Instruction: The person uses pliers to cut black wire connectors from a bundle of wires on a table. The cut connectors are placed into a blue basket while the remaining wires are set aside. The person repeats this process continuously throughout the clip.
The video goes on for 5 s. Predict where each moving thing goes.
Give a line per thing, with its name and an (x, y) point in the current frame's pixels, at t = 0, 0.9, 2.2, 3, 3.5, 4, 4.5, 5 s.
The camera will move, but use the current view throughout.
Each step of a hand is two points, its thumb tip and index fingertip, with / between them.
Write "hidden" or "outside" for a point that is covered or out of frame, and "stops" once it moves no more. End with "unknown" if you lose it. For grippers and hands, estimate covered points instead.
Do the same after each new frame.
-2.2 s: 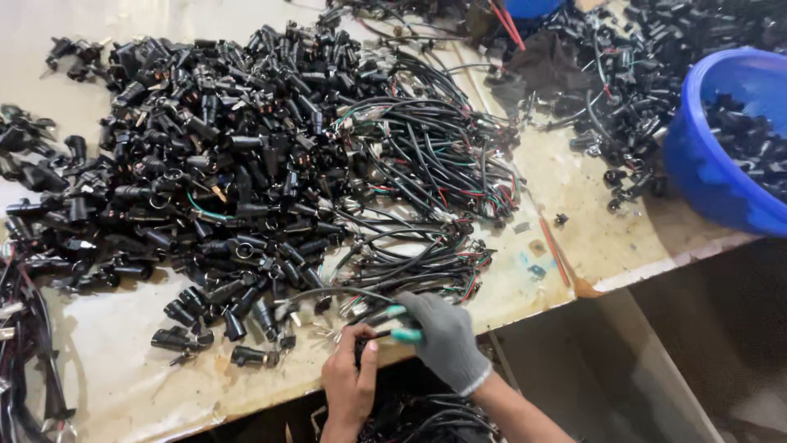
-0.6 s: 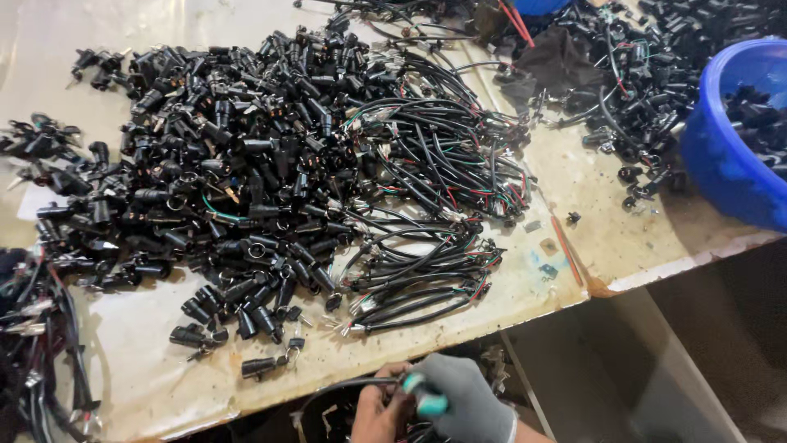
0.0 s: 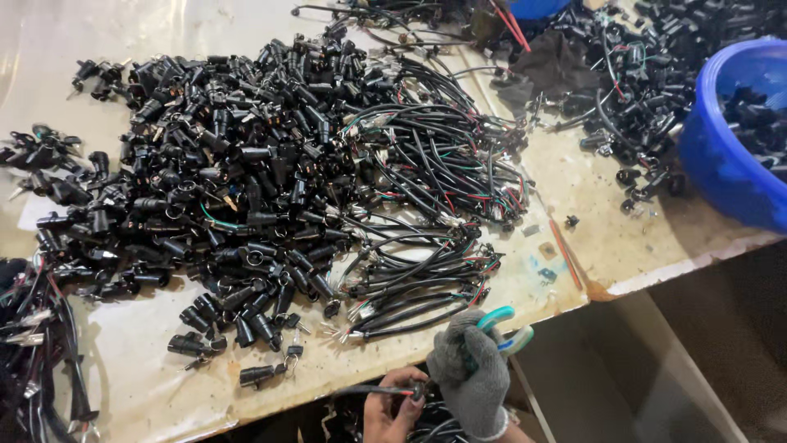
teal-handled pliers: (499, 335) (457, 321) (453, 337) (456, 334) (466, 324) (419, 419) (427, 417) (444, 382)
short black cable with connectors: hidden hidden (400, 303) (400, 303) (404, 302) (352, 374) (356, 353) (359, 352)
black ignition switch barrel: hidden (258, 324) (341, 361) (356, 359) (363, 389) (395, 409) (395, 404) (399, 399)
left hand: (420, 393)/(422, 376) (307, 333)/(286, 313) (352, 352)/(358, 355) (369, 349)/(366, 347) (367, 390)/(374, 365) (415, 405)/(420, 389) (412, 399)/(415, 384) (414, 381)/(414, 371)
right hand: (479, 330)/(465, 331) (465, 317)/(460, 299) (457, 340)/(453, 317) (464, 334)/(469, 315) (469, 327)/(476, 314) (424, 407)/(422, 397) (417, 410)/(414, 399) (411, 386)/(410, 380)

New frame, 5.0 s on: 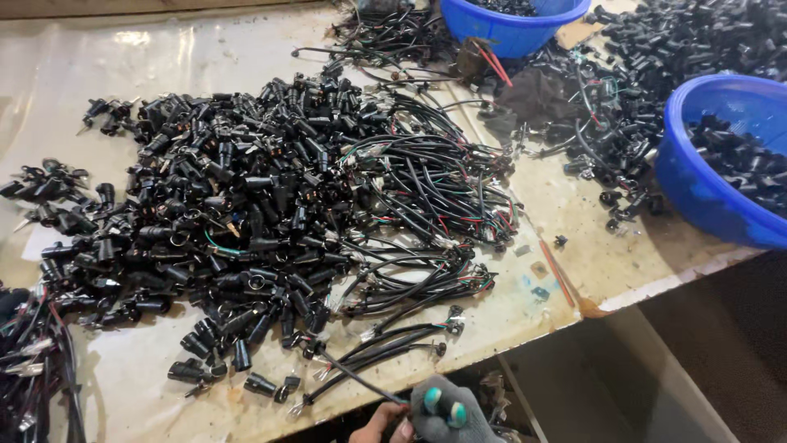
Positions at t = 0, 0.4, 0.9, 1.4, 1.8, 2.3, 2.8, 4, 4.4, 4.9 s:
teal-handled pliers: (444, 406) (425, 430) (487, 361) (446, 345) (471, 373) (470, 343) (414, 379) (426, 320) (427, 430) (505, 377)
black ignition switch barrel: (261, 385) (261, 385) (261, 385) (261, 385) (264, 381) (253, 386) (289, 383) (347, 393) (386, 428) (401, 430)
short black cable with connectors: (371, 362) (371, 362) (371, 362) (371, 362) (371, 362) (371, 362) (364, 375) (392, 362) (364, 413) (370, 419)
short black cable with connectors: (403, 330) (403, 330) (403, 330) (403, 330) (382, 331) (403, 329) stops
left hand: (414, 406)/(414, 396) (407, 399)/(413, 385) (415, 422)/(409, 403) (377, 423)/(374, 379) (268, 363)/(257, 343) (269, 380)/(245, 368) (300, 382)/(294, 365) (357, 391)/(360, 371) (404, 413)/(406, 391) (421, 428)/(417, 406)
right hand: (412, 411)/(410, 405) (413, 408)/(409, 404) (452, 378)/(456, 371) (453, 344)/(452, 326) (447, 357)/(445, 342) (445, 364)/(439, 344) (425, 368)/(416, 344) (414, 353)/(419, 356) (416, 420)/(417, 410) (480, 386)/(468, 376)

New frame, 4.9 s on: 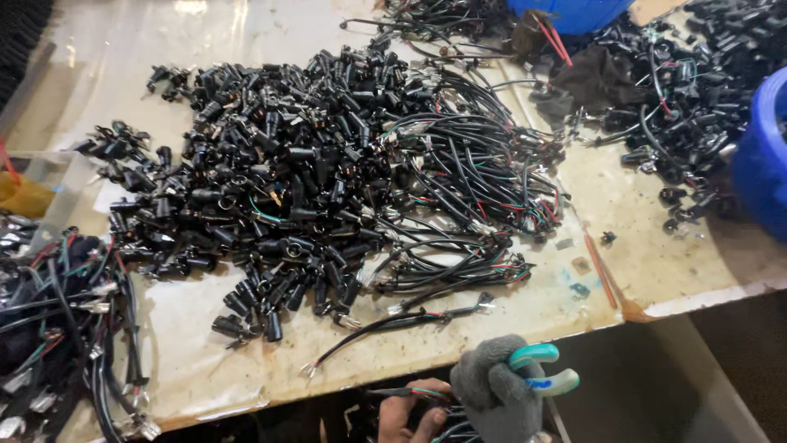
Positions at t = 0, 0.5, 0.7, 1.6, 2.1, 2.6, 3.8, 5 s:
teal-handled pliers: (536, 370) (460, 317) (456, 320) (459, 344) (457, 345) (466, 338) (431, 434) (510, 389)
short black cable with connectors: (433, 315) (423, 297) (425, 296) (384, 326) (388, 328) (390, 329) (499, 368) (450, 390)
black ignition switch barrel: hidden hidden hidden (263, 333) (396, 381) (386, 349) (406, 390) (411, 398)
left hand: (442, 409)/(440, 387) (442, 433)/(462, 405) (401, 413)/(413, 399) (280, 346)/(264, 322) (396, 382)/(402, 359) (390, 352)/(386, 329) (411, 388)/(418, 369) (424, 400)/(414, 373)
right hand: (508, 376)/(497, 364) (470, 320)/(461, 295) (468, 325)/(462, 306) (473, 349)/(471, 331) (468, 344)/(464, 327) (461, 332)/(468, 321) (426, 428)/(417, 391) (477, 418)/(461, 391)

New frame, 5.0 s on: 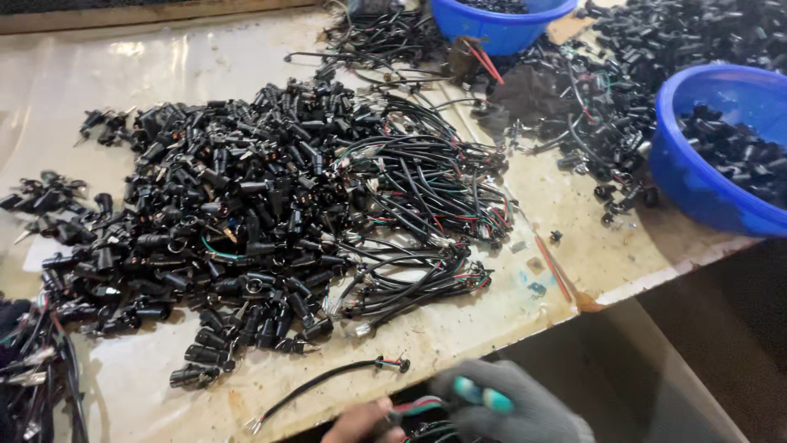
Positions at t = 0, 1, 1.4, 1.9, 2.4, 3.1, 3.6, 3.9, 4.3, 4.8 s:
teal-handled pliers: (480, 395) (395, 331) (381, 330) (408, 379) (409, 376) (432, 390) (462, 327) (452, 329) (480, 334) (458, 349)
short black cable with connectors: (320, 379) (320, 379) (320, 379) (349, 361) (356, 355) (354, 376) (361, 386) hidden hidden hidden
black ignition switch barrel: hidden hidden hidden (271, 338) (351, 388) (381, 416) (417, 430) hidden hidden hidden
black ignition switch barrel: hidden hidden hidden hidden hidden hidden hidden hidden (254, 345) (298, 380)
left hand: (401, 421)/(389, 394) (273, 358)/(250, 333) (273, 345)/(252, 314) (279, 349)/(260, 334) (336, 379)/(355, 367) (399, 403)/(394, 386) (425, 439)/(415, 388) (365, 410)/(362, 382) (263, 352)/(250, 332) (308, 392)/(287, 376)
right hand: (452, 429)/(434, 405) (407, 331)/(397, 308) (393, 342)/(393, 320) (423, 374)/(411, 354) (423, 373)/(416, 357) (414, 384)/(420, 373) (439, 342)/(445, 331) (468, 334)/(457, 305) (481, 343)/(483, 310) (467, 348)/(471, 329)

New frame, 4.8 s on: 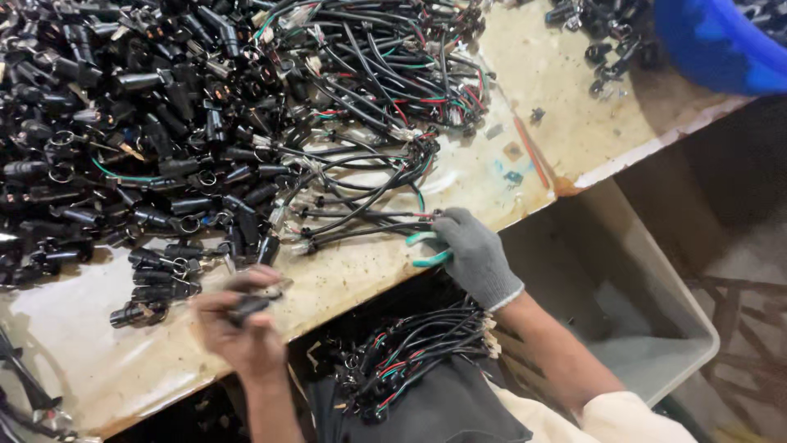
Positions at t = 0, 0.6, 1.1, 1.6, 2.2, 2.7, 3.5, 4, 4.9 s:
teal-handled pliers: (428, 249) (397, 270) (420, 250) (427, 252) (408, 263) (400, 288) (405, 277) (401, 288) (400, 280)
black ignition switch barrel: (251, 305) (330, 315) (385, 280) (388, 276) (376, 278) (377, 279) (381, 288) (373, 288) (366, 286)
short black cable with connectors: (363, 230) (350, 234) (358, 241) (358, 245) (350, 249) (350, 248) (344, 251) (343, 250) (335, 252)
short black cable with connectors: hidden hidden (371, 227) (373, 232) (358, 231) (359, 234) (358, 234) (361, 235) (347, 228)
left hand: (262, 317)/(238, 301) (343, 302)/(345, 305) (406, 276)/(406, 266) (405, 263)/(403, 259) (391, 267)/(392, 261) (390, 266)/(389, 262) (383, 269)/(380, 261) (380, 270)/(379, 267) (384, 276)/(374, 251)
right hand: (437, 247)/(441, 226) (420, 248)/(411, 235) (406, 266)/(401, 245) (407, 256)/(411, 247) (396, 270)/(390, 255) (396, 277)/(388, 261) (402, 288)/(386, 258) (394, 275)/(394, 261) (393, 271)/(395, 262)

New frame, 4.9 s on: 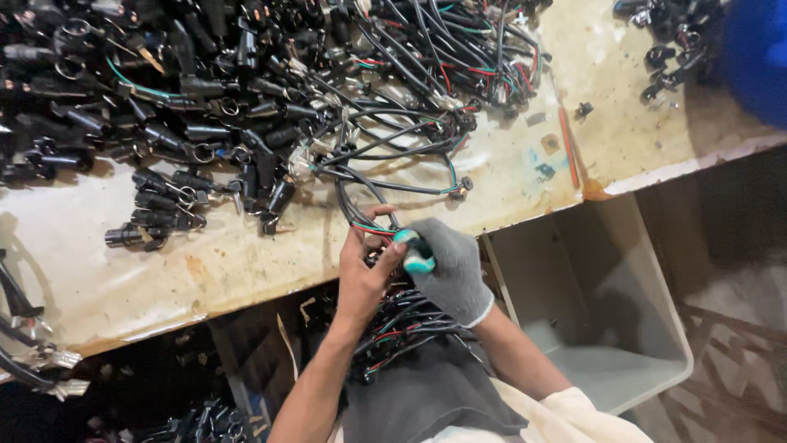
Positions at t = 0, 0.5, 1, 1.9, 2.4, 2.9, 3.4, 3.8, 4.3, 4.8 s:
teal-handled pliers: (414, 252) (416, 252) (404, 266) (417, 250) (445, 224) (427, 231) (413, 303) (533, 261) (523, 311) (394, 252)
black ignition switch barrel: (376, 252) (374, 261) (370, 266) (372, 254) (391, 247) (380, 268) (369, 288) (387, 282) (394, 273) hidden
short black cable with connectors: (350, 212) (350, 214) (349, 217) (360, 207) (381, 195) (381, 197) (335, 251) (344, 250) (345, 256) (404, 296)
short black cable with connectors: (371, 188) (367, 192) (373, 198) (387, 194) (399, 181) (395, 181) (379, 205) (374, 217) stops
left hand: (396, 245)/(390, 218) (394, 249)/(387, 228) (390, 255)/(385, 243) (390, 247)/(388, 233) (403, 244)/(396, 224) (412, 341)/(423, 326) (386, 282)/(392, 270) (407, 279)/(411, 266) (400, 261)/(408, 254) (398, 325)/(396, 307)
right hand: (409, 241)/(413, 232) (405, 243)/(406, 220) (400, 246)/(410, 239) (400, 249)/(403, 232) (441, 231)/(442, 210) (440, 231)/(439, 209) (400, 292)/(395, 274) (470, 260)/(466, 250) (469, 262)/(466, 253) (405, 238)/(402, 209)

